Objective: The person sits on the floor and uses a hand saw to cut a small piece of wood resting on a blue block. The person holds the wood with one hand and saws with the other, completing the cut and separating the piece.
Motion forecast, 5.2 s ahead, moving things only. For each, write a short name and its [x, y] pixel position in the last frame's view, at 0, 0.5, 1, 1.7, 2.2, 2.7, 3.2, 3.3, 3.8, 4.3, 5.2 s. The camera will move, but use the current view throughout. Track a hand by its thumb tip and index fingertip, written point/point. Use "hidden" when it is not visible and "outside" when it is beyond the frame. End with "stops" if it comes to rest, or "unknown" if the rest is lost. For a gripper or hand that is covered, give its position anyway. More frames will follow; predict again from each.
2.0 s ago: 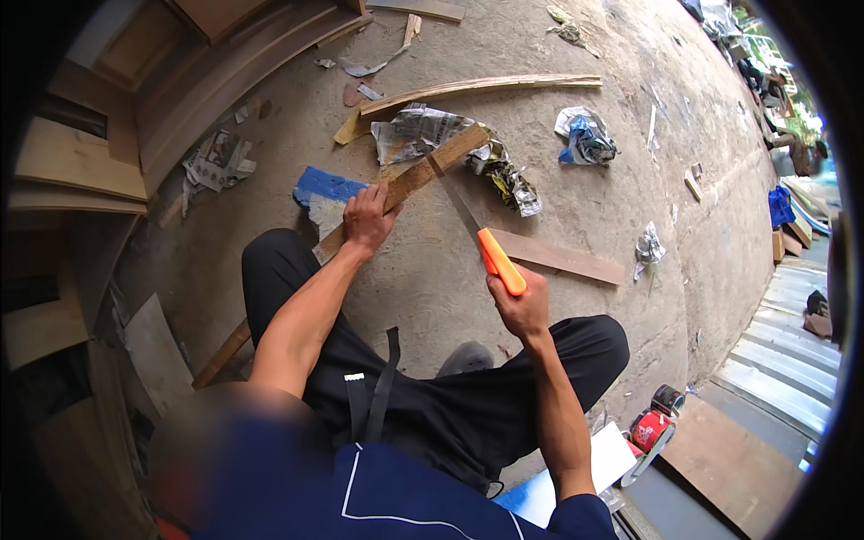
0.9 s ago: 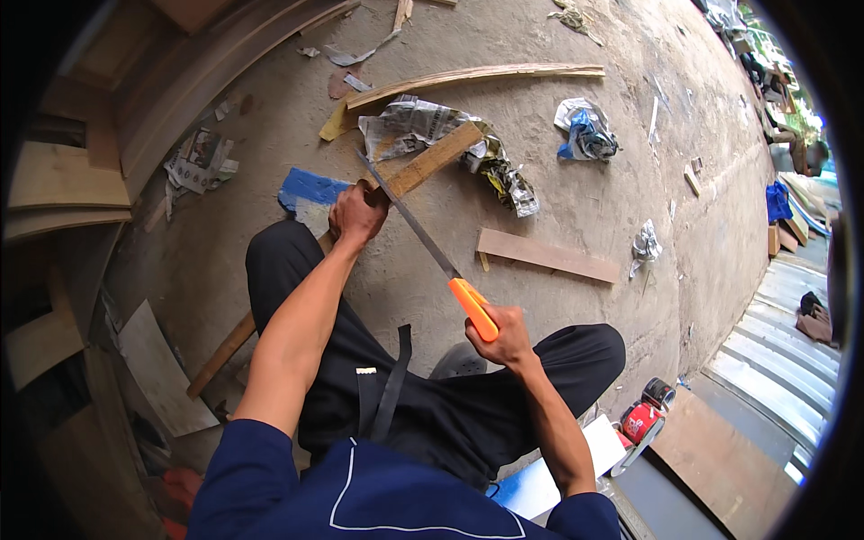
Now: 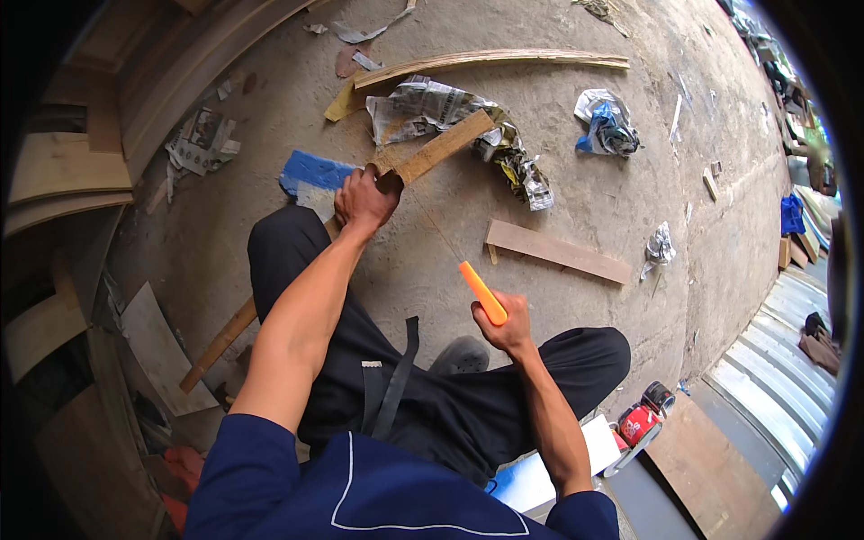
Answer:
hand saw with orange handle: [466, 269] [477, 277] [484, 279] [442, 229] [436, 221] [433, 217] [474, 289] [480, 296] [459, 247] [460, 249] [448, 252]
right hand: [476, 306]/[482, 307] [488, 315]/[492, 316] [497, 320]/[501, 320] [455, 268]/[461, 267] [444, 259]/[447, 259] [440, 256]/[444, 256] [480, 326]/[484, 331] [487, 333]/[491, 338] [465, 287]/[467, 288] [467, 288]/[472, 290] [458, 292]/[463, 292]

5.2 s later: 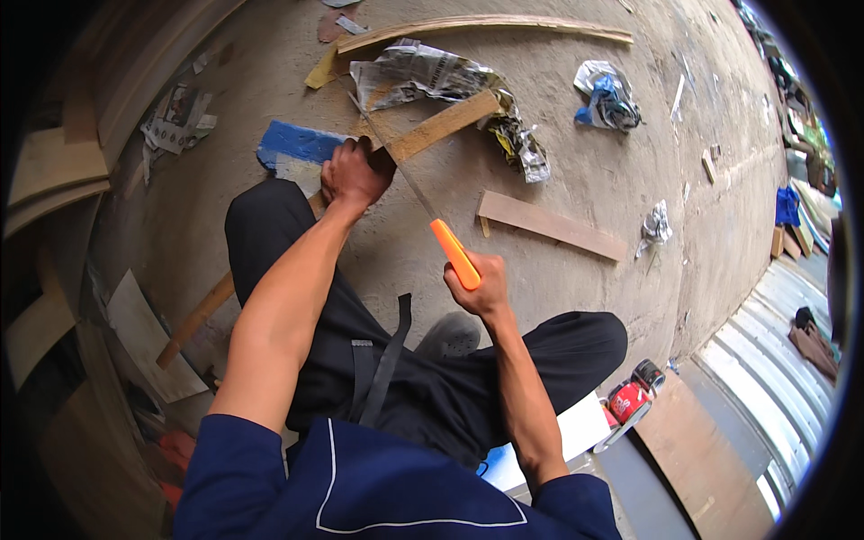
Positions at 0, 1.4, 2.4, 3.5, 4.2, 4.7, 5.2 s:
hand saw with orange handle: [439, 227] [497, 304] [432, 193] [445, 195] [433, 202] [449, 227] [442, 214]
right hand: [449, 270]/[454, 269] [499, 336]/[503, 337] [442, 237]/[448, 237] [451, 239]/[456, 242] [445, 246]/[450, 246] [456, 264]/[459, 263] [448, 259]/[452, 259]

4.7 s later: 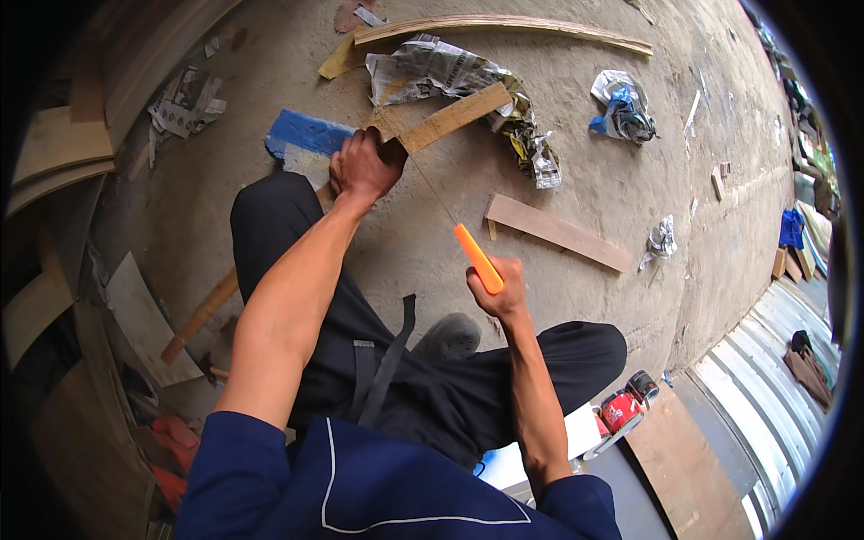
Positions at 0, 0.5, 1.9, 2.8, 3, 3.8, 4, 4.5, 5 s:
hand saw with orange handle: [460, 231] [454, 217] [452, 215] [442, 200] [444, 204] [472, 227] [500, 286] [448, 183] [437, 179]
long narrow wooden batten: [406, 144] [412, 147] [409, 167] [404, 155] [402, 155] [402, 144] [400, 145] [406, 149] [405, 152]
left hand: [394, 147]/[381, 145] [400, 149]/[384, 146] [409, 185]/[392, 157] [398, 173]/[386, 149] stops
right hand: [465, 268]/[468, 268] [457, 263]/[461, 263] [451, 257]/[454, 260] [446, 245]/[450, 247] [454, 253]/[457, 255] [483, 276]/[487, 279] [502, 324]/[506, 327] [457, 230]/[462, 232] [448, 222]/[452, 222]

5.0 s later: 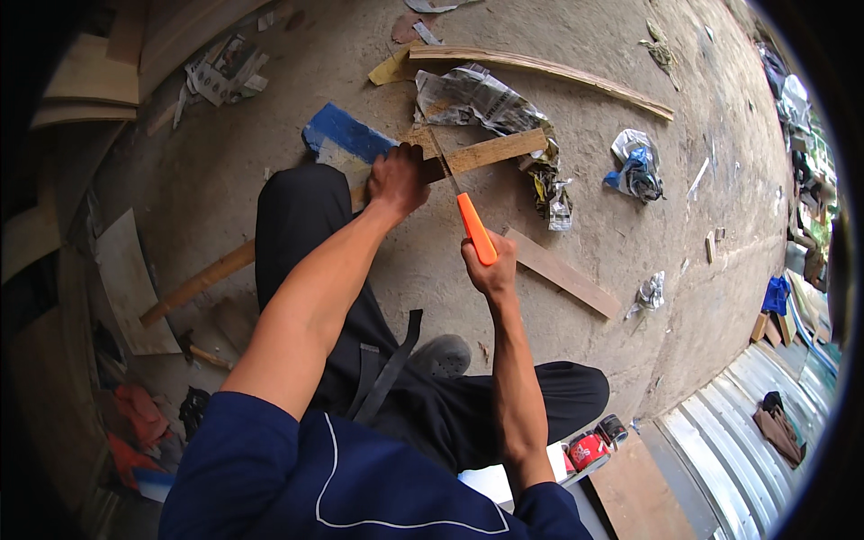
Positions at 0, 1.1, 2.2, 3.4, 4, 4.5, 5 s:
hand saw with orange handle: [463, 201] [469, 205] [482, 260] [472, 259] [478, 251] [508, 260] [479, 229]
long narrow wooden batten: [432, 169] [430, 167] [428, 165] [441, 164] [440, 157] [437, 151] [441, 164]
left hand: [417, 182]/[417, 160] [418, 182]/[413, 157] [417, 181]/[411, 157] [437, 181]/[428, 149] [419, 168]/[420, 143] [418, 155]/[419, 139] [423, 179]/[423, 153]
right hand: [467, 243]/[470, 244] [472, 249]/[477, 251] [480, 301]/[483, 305] [462, 299]/[465, 306] [469, 298]/[474, 306] [500, 309]/[502, 319] [468, 266]/[472, 279]

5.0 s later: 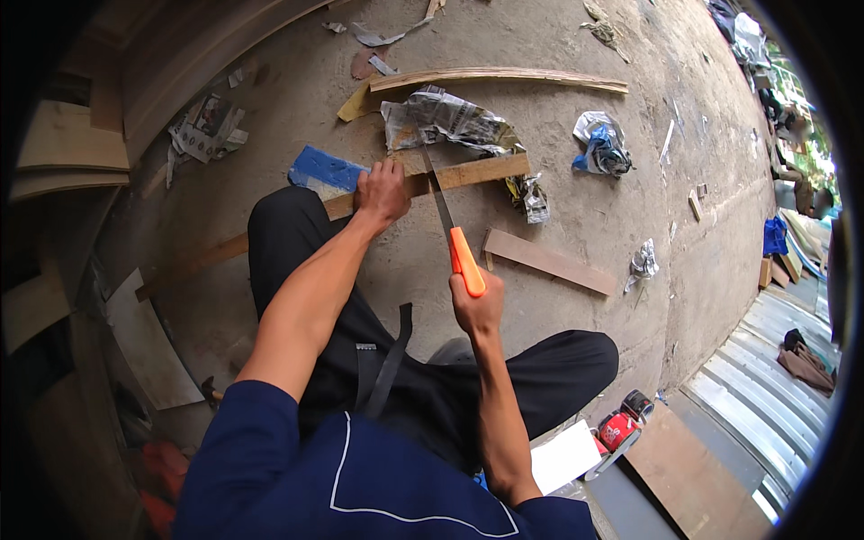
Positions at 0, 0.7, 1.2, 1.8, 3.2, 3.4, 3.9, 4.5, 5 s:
hand saw with orange handle: [456, 235] [449, 216] [447, 209] [467, 248] [463, 235] [466, 243] [464, 259] [458, 268] [469, 266]
left hand: [402, 202]/[398, 178] [397, 190]/[397, 175] [400, 192]/[396, 173] [396, 188]/[391, 167] [400, 190]/[391, 164] [398, 189]/[390, 163] [404, 193]/[395, 167] [410, 195]/[397, 167] [411, 194]/[393, 176]
right hand: [453, 270]/[459, 282] [448, 255]/[458, 268] [449, 250]/[458, 261] [467, 282]/[476, 292] [469, 278]/[477, 289] [468, 288]/[475, 298] [465, 298]/[472, 310] [454, 310]/[458, 316] [468, 306]/[473, 313]

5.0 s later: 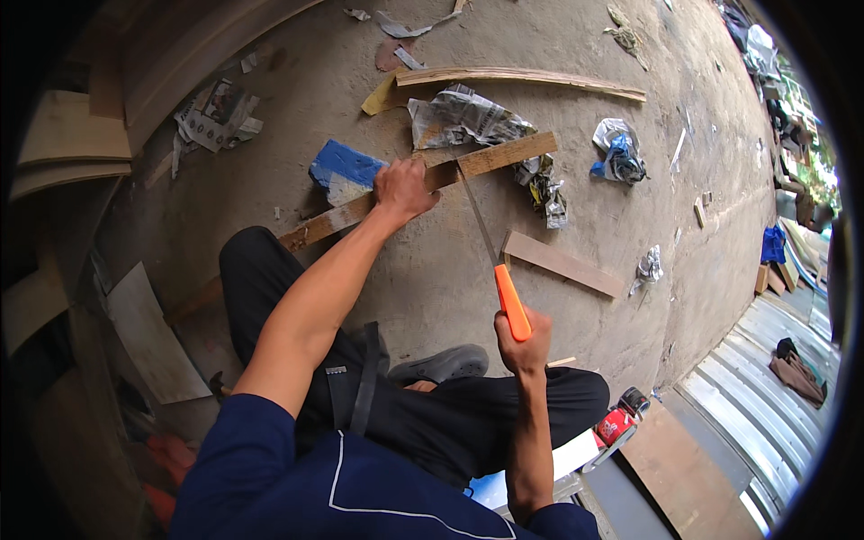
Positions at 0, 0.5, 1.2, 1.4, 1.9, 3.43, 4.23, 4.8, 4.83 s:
hand saw with orange handle: [501, 271] [499, 238] [482, 210] [507, 252] [473, 195] [479, 197] [490, 193] [503, 213] [514, 227]
long narrow wooden batten: [437, 175] [436, 168] [435, 165] [434, 170] [432, 165] [433, 158] [435, 154] [427, 154] [426, 153]
left hand: [436, 192]/[418, 173] [434, 188]/[417, 174] [433, 185]/[414, 169] [430, 184]/[412, 169] [430, 183]/[412, 169] [432, 176]/[412, 164] [432, 175]/[410, 163] stops
right hand: [500, 311]/[503, 317] [504, 295]/[511, 303] [494, 261]/[503, 269] [502, 286]/[511, 292] [485, 244]/[501, 252] [497, 249]/[505, 254] [507, 248]/[512, 251] [512, 254]/[521, 258] [517, 260]/[527, 264]

